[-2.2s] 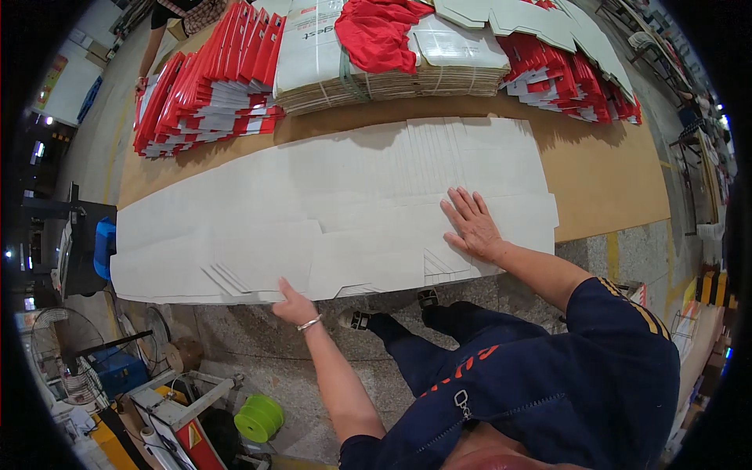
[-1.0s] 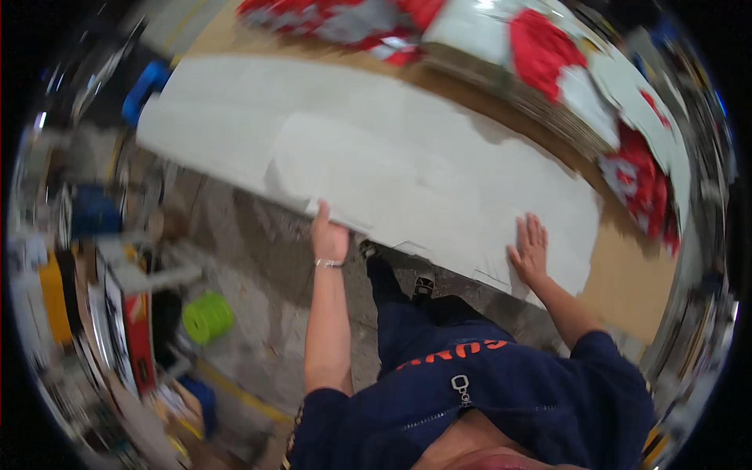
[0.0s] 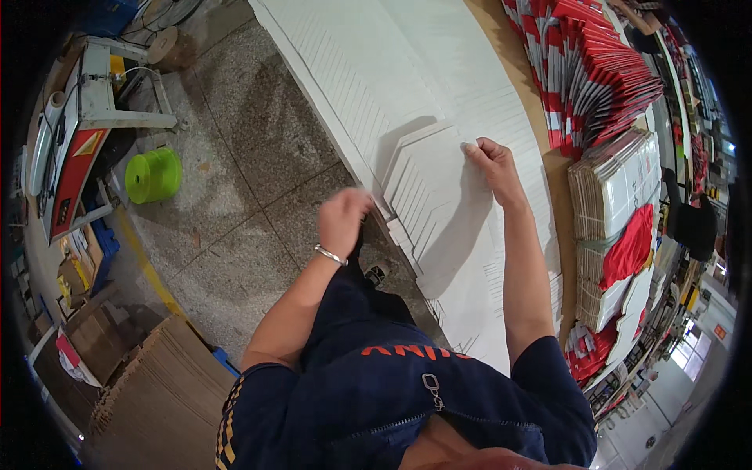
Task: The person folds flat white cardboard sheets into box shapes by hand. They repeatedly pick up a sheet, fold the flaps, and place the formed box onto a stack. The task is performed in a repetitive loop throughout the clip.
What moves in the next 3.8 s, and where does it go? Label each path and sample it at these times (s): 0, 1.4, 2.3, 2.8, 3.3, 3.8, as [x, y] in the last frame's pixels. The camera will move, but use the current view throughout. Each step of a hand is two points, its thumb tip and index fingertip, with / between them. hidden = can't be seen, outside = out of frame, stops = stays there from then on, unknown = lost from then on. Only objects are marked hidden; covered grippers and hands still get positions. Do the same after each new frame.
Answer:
fanned white cardboard sheets: [435, 164] [437, 165] [437, 170] [440, 180] stops
left hand: [372, 199]/[371, 202] [385, 169]/[363, 163] [392, 174]/[361, 159] [390, 176]/[360, 161] [392, 179]/[363, 164] [395, 183]/[366, 164]
right hand: [467, 147]/[467, 159] [474, 171]/[476, 175] [476, 184]/[480, 175] [484, 193]/[484, 199] [473, 188]/[477, 197] [473, 189]/[477, 195]

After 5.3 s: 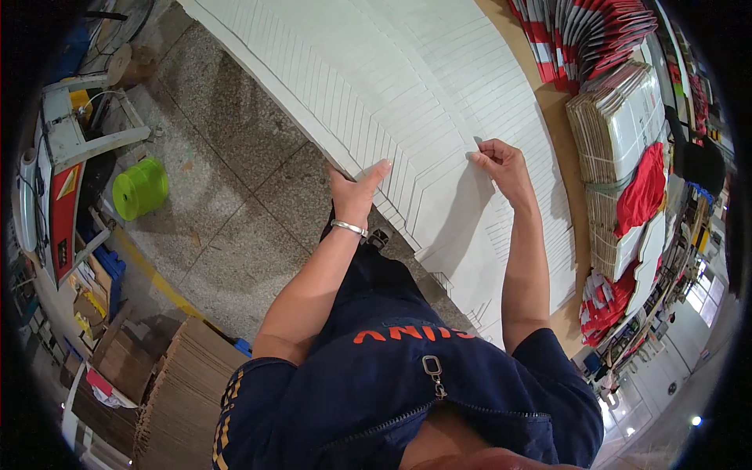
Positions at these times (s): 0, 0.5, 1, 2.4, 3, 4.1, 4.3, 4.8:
fanned white cardboard sheets: [423, 141] [423, 135] [422, 143] [427, 156] [429, 154] [472, 168] [439, 142] [419, 153]
left hand: [390, 166]/[346, 150] [401, 183]/[357, 164] [407, 195]/[367, 174] [408, 190]/[375, 176] [406, 198]/[376, 181] [387, 191]/[368, 176] [395, 193]/[367, 172] [405, 194]/[375, 179]
right hand: [471, 155]/[475, 152] [471, 183]/[498, 152] [473, 203]/[494, 183] [492, 194]/[499, 191] [497, 182]/[495, 188] [508, 198]/[510, 204] [496, 191]/[500, 199] [488, 193]/[494, 201]

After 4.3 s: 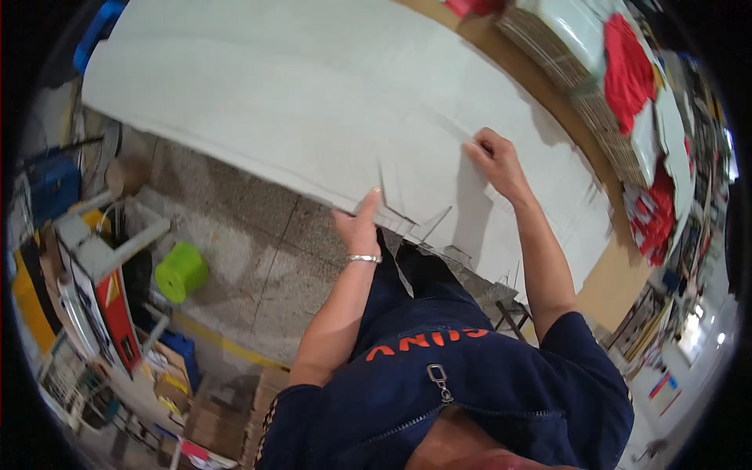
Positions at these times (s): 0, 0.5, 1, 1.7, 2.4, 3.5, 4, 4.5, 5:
fanned white cardboard sheets: [382, 129] [391, 139] [393, 142] [393, 136] [392, 140] [374, 131] [380, 139] [380, 139] [508, 188]
left hand: [374, 193]/[345, 185] [381, 190]/[355, 188] [379, 191]/[353, 188] [381, 192]/[354, 187] [380, 191]/[353, 188] [377, 192]/[352, 185] [314, 205]/[310, 206] [536, 154]/[542, 139] [582, 176]/[586, 157]
right hand: [466, 146]/[476, 152] [462, 152]/[472, 157] [461, 154]/[472, 157] [459, 151]/[468, 150] [452, 143]/[459, 140] [455, 154]/[458, 149] [497, 151]/[506, 141] [537, 314]/[525, 316] [542, 297]/[523, 288]

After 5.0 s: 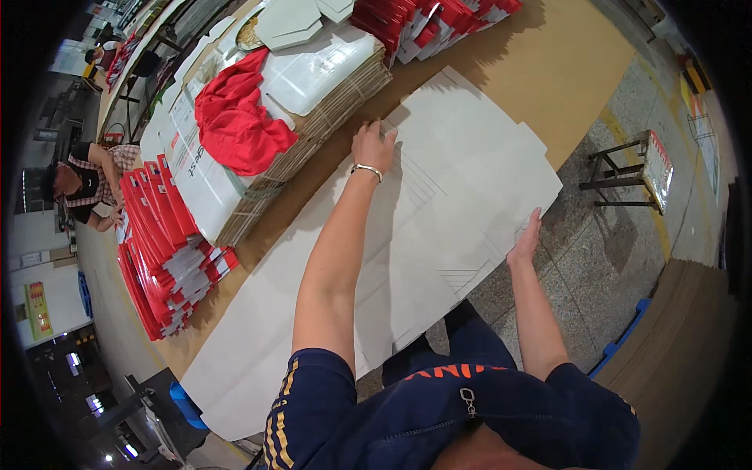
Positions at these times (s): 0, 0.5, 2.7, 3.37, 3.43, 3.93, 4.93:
fanned white cardboard sheets: [388, 241] [393, 242] [320, 344] [294, 363] [292, 363] [277, 371] [265, 384]
left hand: [393, 133]/[375, 119] [373, 127]/[371, 121] [283, 342]/[280, 331] [271, 360]/[268, 349] [272, 360]/[268, 349] [262, 371]/[259, 360] [242, 382]/[240, 375]
right hand: [539, 209]/[533, 212] [521, 239]/[512, 231] [393, 352]/[388, 327] [360, 384]/[359, 362] [353, 384]/[351, 360] [331, 393]/[327, 369] [311, 403]/[304, 383]

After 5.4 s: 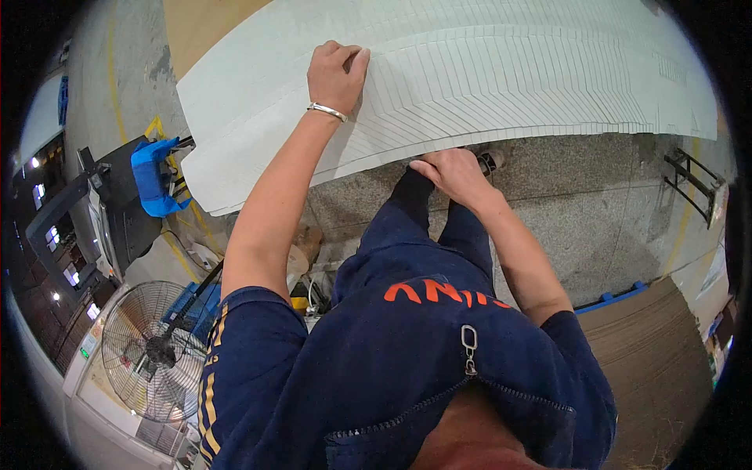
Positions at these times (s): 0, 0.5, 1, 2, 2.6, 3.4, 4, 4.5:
fanned white cardboard sheets: [435, 76] [438, 74] [666, 57] stops
left hand: [366, 56]/[360, 53] [326, 67]/[322, 65] [355, 38]/[347, 32] [682, 104]/[679, 90] unknown
right hand: [415, 174]/[427, 162] [384, 191]/[395, 177] [507, 219]/[516, 206] [641, 227]/[638, 221] [647, 238]/[643, 239] unknown

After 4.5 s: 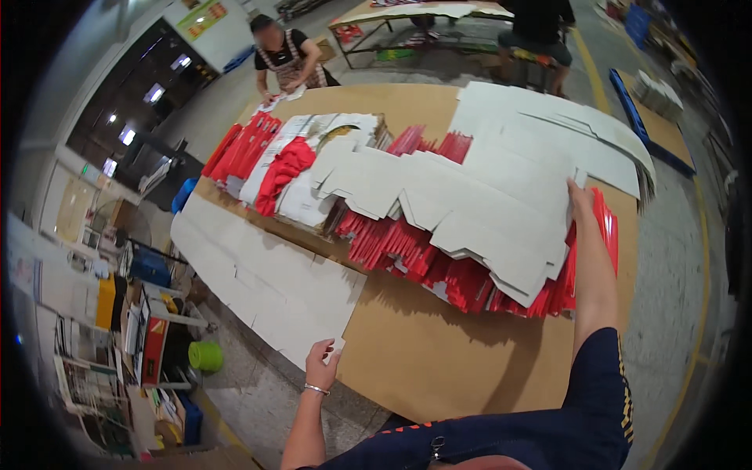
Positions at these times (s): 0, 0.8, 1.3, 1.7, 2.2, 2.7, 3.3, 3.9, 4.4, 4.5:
stack of die-cut white cardboard blanks: [452, 206] [464, 313] [456, 307] [439, 306] [435, 309] [485, 346] [462, 407] [485, 426] [494, 411] [485, 412]
left hand: [331, 359]/[326, 348] [373, 247]/[387, 251] [400, 270]/[409, 268] [405, 282]/[401, 288] [424, 308]/[416, 296] [447, 345]/[444, 341] [426, 430]/[458, 398] [448, 414]/[477, 400] [459, 415]/[457, 385] [457, 413]/[466, 385]
right hand: [553, 185]/[560, 190] [594, 396]/[612, 375] [569, 395]/[576, 378] [533, 393]/[529, 382] [493, 416]/[505, 400] [594, 457]/[612, 438] outside outside outside outside

